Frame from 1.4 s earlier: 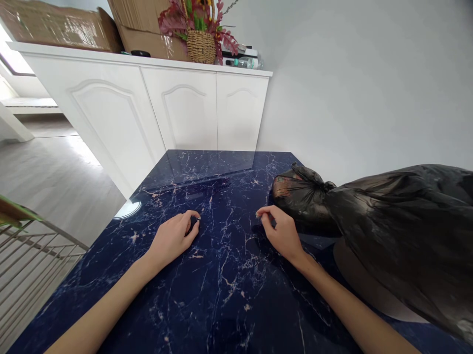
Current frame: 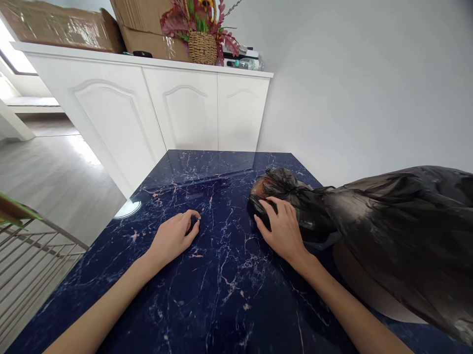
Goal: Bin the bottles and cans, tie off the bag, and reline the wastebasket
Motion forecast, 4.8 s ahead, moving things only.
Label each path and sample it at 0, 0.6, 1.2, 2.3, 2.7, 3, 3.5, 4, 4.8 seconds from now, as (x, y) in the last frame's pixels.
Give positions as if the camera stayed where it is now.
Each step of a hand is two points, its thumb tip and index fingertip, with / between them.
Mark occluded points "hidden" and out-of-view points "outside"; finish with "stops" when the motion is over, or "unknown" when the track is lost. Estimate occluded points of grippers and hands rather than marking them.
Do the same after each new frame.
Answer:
small black plastic bag: (292, 204) (247, 206) (245, 211) (229, 221) stops
left hand: (198, 223)/(199, 219) (198, 220)/(200, 215) (198, 221)/(202, 215) (199, 218)/(204, 207) (201, 223)/(210, 208) (202, 224)/(212, 209) (194, 224)/(199, 225) (193, 236)/(203, 247) (202, 228)/(201, 244)
right hand: (258, 216)/(259, 202) (244, 230)/(237, 226) (256, 219)/(253, 204) (251, 227)/(244, 233) (248, 234)/(246, 223) (245, 240)/(233, 224) (247, 231)/(240, 217) (254, 236)/(243, 232) (236, 250)/(253, 265)

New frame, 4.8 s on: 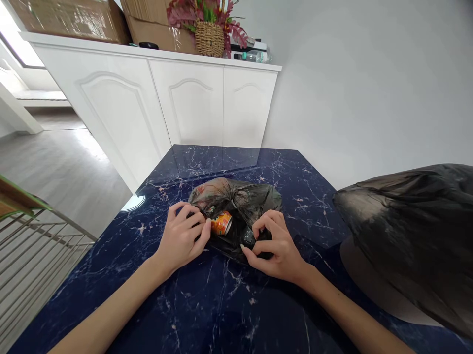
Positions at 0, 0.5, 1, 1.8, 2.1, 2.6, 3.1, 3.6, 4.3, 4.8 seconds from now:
small black plastic bag: (236, 216) (234, 210) (237, 209) (236, 210) (233, 212) (226, 212) (226, 212) (228, 210) (232, 207) (231, 206)
orange soda can: (221, 224) (221, 224) (215, 210) (207, 215) (197, 195) (141, 187) (144, 190) stops
clear bottle with teal cap: (249, 237) (249, 237) (249, 237) (249, 237) (249, 237) (249, 237) (249, 237) (241, 227) (252, 217) (233, 223)
left hand: (209, 221)/(207, 237) (197, 212)/(193, 215) (194, 217)/(209, 197) (193, 223)/(204, 198) (201, 209)/(191, 189) (165, 191)/(144, 189) (166, 196)/(143, 197) (163, 190)/(126, 181) (222, 234)/(228, 219) (227, 236)/(221, 210)
right hand: (243, 244)/(260, 260) (256, 225)/(265, 248) (261, 218)/(261, 233) (262, 218)/(258, 229) (262, 218)/(259, 230) (264, 218)/(260, 230) (258, 227)/(253, 225) (254, 231)/(238, 218) (264, 224)/(263, 199) (250, 230)/(246, 207)

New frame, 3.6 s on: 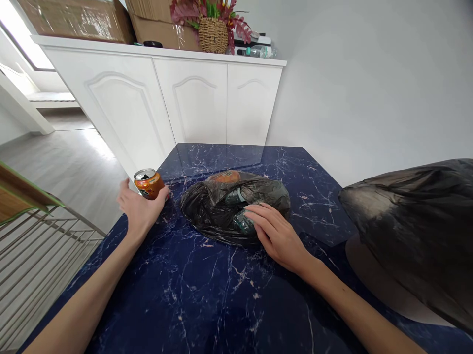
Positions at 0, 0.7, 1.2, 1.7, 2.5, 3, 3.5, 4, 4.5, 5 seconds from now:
small black plastic bag: (232, 206) (236, 203) (235, 203) (239, 204) (235, 209) (238, 210) (238, 209) (243, 203) (249, 203) (251, 206)
clear bottle with teal cap: (245, 222) (256, 214) (238, 218) (233, 208) (112, 206) (119, 193) stops
left hand: (168, 187)/(133, 178) (226, 230)/(231, 215) (230, 232)/(225, 206) (205, 202)/(208, 195) (172, 235)/(165, 216) (153, 213)/(126, 205) (137, 211)/(85, 200) (259, 225)/(261, 211) (231, 178)/(225, 164) (225, 169)/(222, 185)
right hand: (258, 227)/(241, 214) (268, 220)/(266, 196) (254, 226)/(249, 203) (260, 218)/(276, 187) (261, 218)/(269, 194) (265, 217)/(266, 200) (266, 218)/(257, 207) (271, 216)/(267, 191) (272, 208)/(282, 180) (275, 208)/(283, 180)

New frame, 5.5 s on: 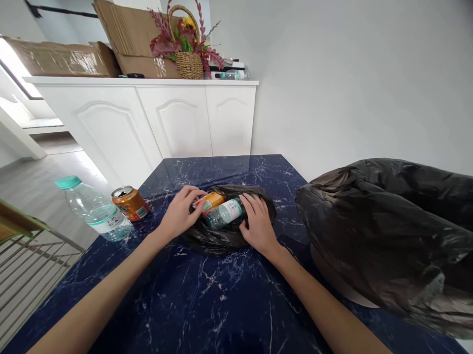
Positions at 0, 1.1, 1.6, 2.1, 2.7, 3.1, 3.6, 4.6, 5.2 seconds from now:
small black plastic bag: (225, 220) (220, 223) (220, 225) (219, 224) (218, 224) (217, 215) (221, 225) (218, 225) (229, 255)
orange soda can: (210, 202) (97, 246) (69, 258) (78, 250) stops
clear bottle with teal cap: (226, 212) (224, 221) (221, 224) (219, 224) (223, 225) (217, 241) (76, 295) (0, 290) (0, 290)
left hand: (203, 201)/(206, 195) (113, 252)/(111, 235) (100, 252)/(73, 245) (106, 254)/(48, 253) (159, 263)/(149, 250) (220, 231)/(228, 241) (122, 316)/(131, 277) (61, 298)/outside (179, 250)/(171, 237)
right hand: (248, 220)/(239, 196) (245, 222)/(237, 200) (246, 223)/(235, 203) (245, 224)/(229, 205) (242, 222)/(231, 209) (227, 232)/(216, 219) (236, 225)/(232, 200) (228, 233)/(223, 226) (213, 301)/(208, 302)

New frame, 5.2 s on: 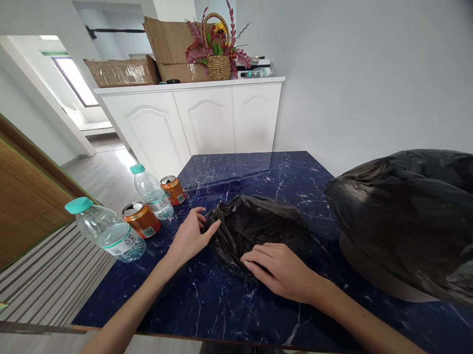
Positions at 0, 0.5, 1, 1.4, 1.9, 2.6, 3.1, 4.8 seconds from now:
small black plastic bag: (259, 231) (254, 236) (235, 253) (222, 248) (222, 247) (227, 281) (241, 262) (238, 292)
left hand: (216, 224)/(208, 214) (205, 265)/(203, 236) unknown
right hand: (248, 264)/(242, 265) (235, 245)/(230, 244) (231, 261)/(221, 252) (248, 286)/(244, 268) (290, 321)/(292, 323) (231, 223)/(227, 219) (273, 205)/(283, 183) (295, 342)/(284, 302)

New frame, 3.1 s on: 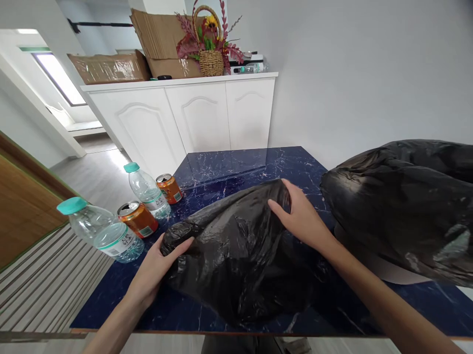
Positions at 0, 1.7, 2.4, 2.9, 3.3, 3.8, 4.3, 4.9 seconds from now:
small black plastic bag: (240, 256) (239, 285) (256, 268) (242, 259) (245, 262) (252, 231) (253, 231) (242, 235)
left hand: (192, 236)/(187, 230) (190, 267)/(190, 245) (230, 249)/(229, 224) (208, 252)/(214, 225) (199, 294)/(208, 249) (191, 246)/(195, 240) (203, 256)/(222, 239) (195, 265)/(203, 236)
right hand: (270, 199)/(279, 177) (296, 328)/(284, 291) (239, 218)/(244, 202) (266, 288)/(256, 247) (319, 338)/(288, 310) (296, 232)/(294, 195) (228, 233)/(222, 214) (243, 207)/(238, 198)

